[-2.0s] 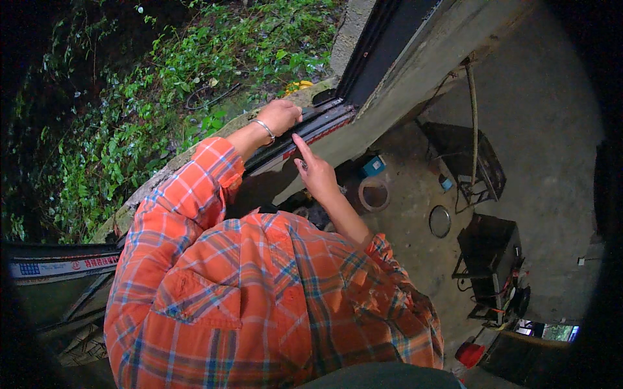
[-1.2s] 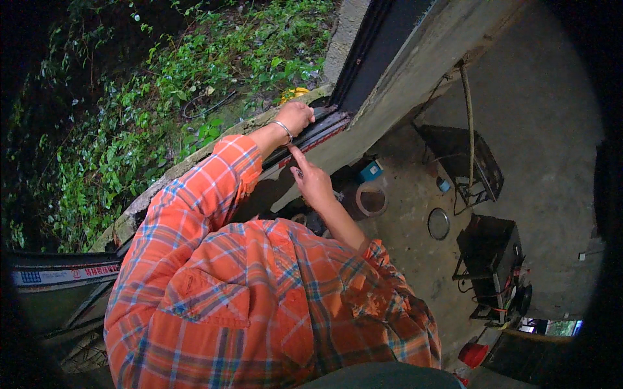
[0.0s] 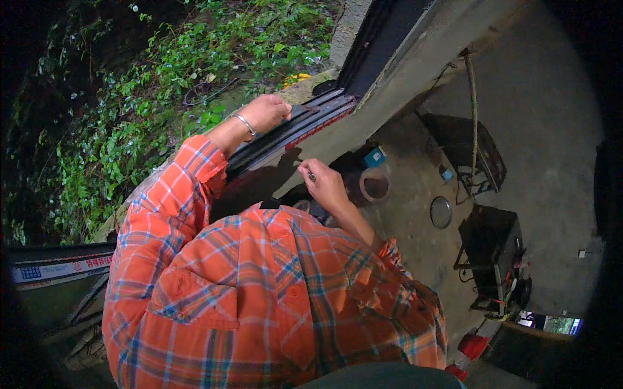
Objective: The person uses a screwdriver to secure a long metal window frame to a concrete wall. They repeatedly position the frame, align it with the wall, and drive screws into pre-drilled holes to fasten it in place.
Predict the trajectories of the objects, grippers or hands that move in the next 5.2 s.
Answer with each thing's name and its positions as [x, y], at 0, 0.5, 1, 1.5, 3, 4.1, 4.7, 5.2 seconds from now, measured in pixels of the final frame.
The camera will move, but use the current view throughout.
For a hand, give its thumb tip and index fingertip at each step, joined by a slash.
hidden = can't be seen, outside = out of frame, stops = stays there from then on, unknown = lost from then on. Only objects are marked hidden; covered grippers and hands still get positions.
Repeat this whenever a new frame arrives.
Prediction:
flat metal scraper blade: [301, 110] [316, 119] [313, 120] [335, 110] [307, 93] [334, 107] [342, 109] [342, 99]
slim dark-handled hand tool: [310, 173] [321, 178] [319, 179] [325, 179] [321, 181] [333, 182] [339, 189] [334, 187]
left hand: [292, 105]/[287, 116] [309, 120]/[301, 130] [308, 118]/[298, 126] [322, 118]/[323, 117] [298, 99]/[301, 100] [327, 112]/[326, 118] [336, 103]/[337, 112] [331, 95]/[330, 103]
right hand: [301, 170]/[306, 167] [313, 174]/[317, 170] [313, 175]/[316, 173] [317, 175]/[321, 172] [317, 180]/[321, 177] [328, 179]/[331, 177] [331, 186]/[335, 184] [327, 186]/[330, 184]

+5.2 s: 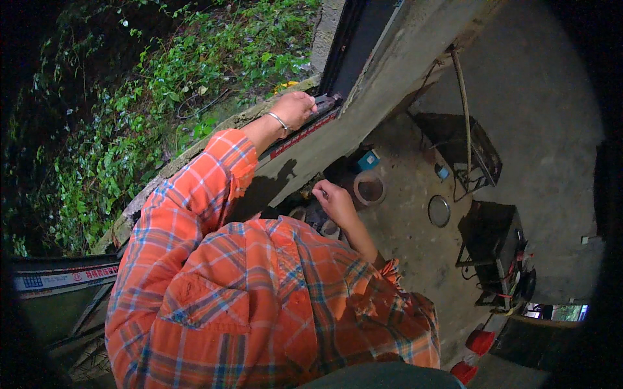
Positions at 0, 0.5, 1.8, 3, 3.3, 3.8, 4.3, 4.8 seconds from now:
flat metal scraper blade: [324, 103] [299, 105] [319, 101] [309, 122] [316, 117] [324, 112] [323, 113] [275, 76]
slim dark-handled hand tool: [323, 192] [319, 191] [330, 197] [328, 195] [332, 195] [339, 198] [334, 195] [327, 192]
left hand: [312, 101]/[312, 108] [291, 106]/[289, 108] [298, 92]/[301, 102] [302, 122]/[294, 125] [310, 117]/[302, 124] [316, 112]/[316, 123] [314, 111]/[315, 121] [272, 84]/[274, 90]
right hand: [316, 192]/[319, 189] [310, 191]/[315, 187] [321, 198]/[325, 196] [319, 195]/[323, 194] [323, 194]/[326, 191] [330, 198]/[333, 195] [328, 198]/[330, 196] [321, 195]/[325, 192]

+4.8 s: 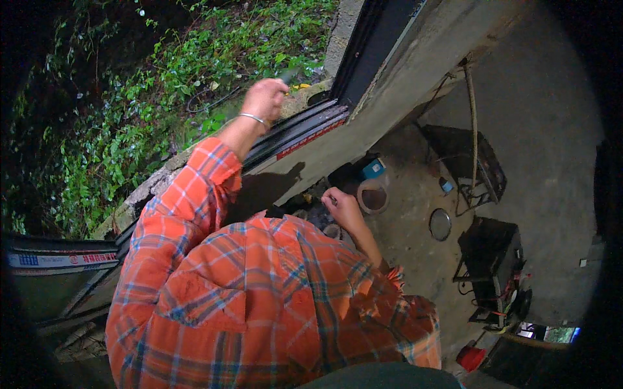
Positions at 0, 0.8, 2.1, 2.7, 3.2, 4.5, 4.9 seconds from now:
flat metal scraper blade: [290, 77] [254, 106] [269, 137] [292, 137] [322, 126] [337, 118] [337, 117]
left hand: [286, 84]/[288, 90] [226, 109]/[230, 105] [253, 138]/[256, 145] [275, 143]/[278, 142] [310, 125]/[311, 132] [329, 115]/[331, 124] [328, 116]/[330, 123]

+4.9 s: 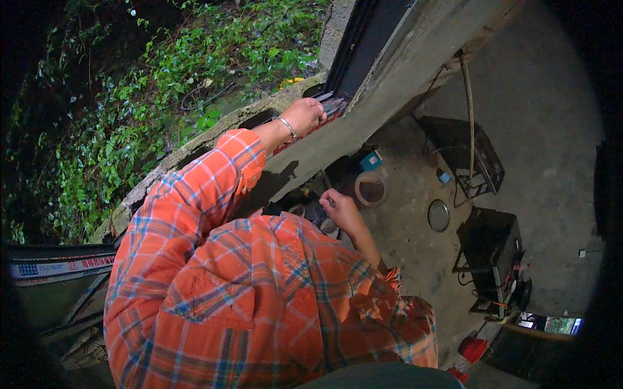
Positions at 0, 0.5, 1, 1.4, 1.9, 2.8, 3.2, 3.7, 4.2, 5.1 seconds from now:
flat metal scraper blade: [330, 110] [273, 82] [308, 122] [313, 120] [323, 116] [332, 110] [334, 110] [266, 79] [316, 116] [330, 110]
left hand: [321, 109]/[323, 117] [253, 82]/[260, 84] [298, 123]/[298, 133] [306, 126]/[300, 127] [313, 114]/[310, 118] [322, 109]/[326, 117] [323, 104]/[327, 113] [258, 88]/[264, 90] [308, 115]/[305, 124] [322, 108]/[324, 116]
right hand: [321, 201]/[326, 199] [317, 201]/[321, 198] [321, 202]/[324, 200] [320, 203]/[324, 201] [321, 205]/[325, 203] [327, 213]/[330, 211] stops

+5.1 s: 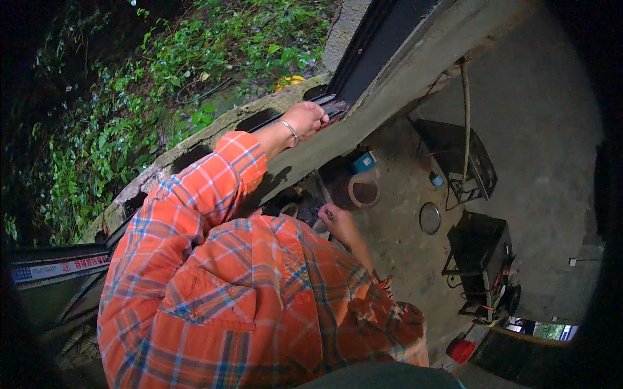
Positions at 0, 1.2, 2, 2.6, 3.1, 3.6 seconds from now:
flat metal scraper blade: [332, 113] [324, 117] [331, 115] [310, 106] [324, 115] [335, 111]
left hand: [323, 111]/[325, 119] [313, 118]/[311, 127] [320, 110]/[323, 119] [290, 112]/[295, 121] [312, 118]/[308, 125] [327, 113]/[328, 121]

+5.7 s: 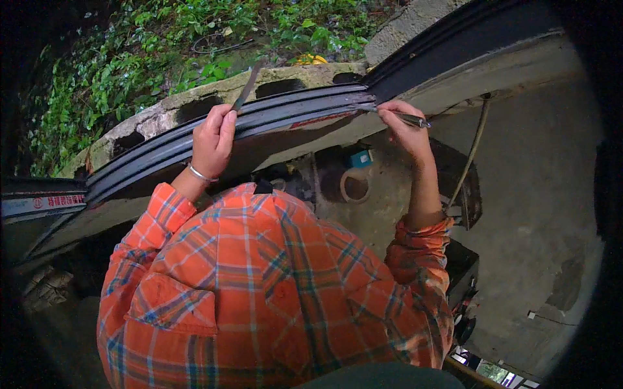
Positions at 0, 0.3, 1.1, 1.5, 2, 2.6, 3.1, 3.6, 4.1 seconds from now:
flat metal scraper blade: [246, 89] [246, 84] [246, 80] [251, 81] [254, 80] [261, 82] [258, 83] [260, 83] hidden
slim dark-handled hand tool: [397, 115] [366, 121] [374, 131] [395, 127] [391, 123] [373, 97] [387, 87] [391, 82] [389, 92]
left hand: [231, 116]/[234, 112] [231, 111]/[233, 108] [234, 105]/[236, 102] [239, 106]/[240, 103] [242, 107]/[243, 103] stops
right hand: [377, 116]/[375, 114] [358, 123]/[356, 121] [360, 133]/[361, 128] [378, 125]/[380, 121] [382, 120]/[383, 114] [372, 91]/[370, 96] [372, 81]/[371, 86] [374, 77]/[375, 81] [375, 88]/[377, 89]

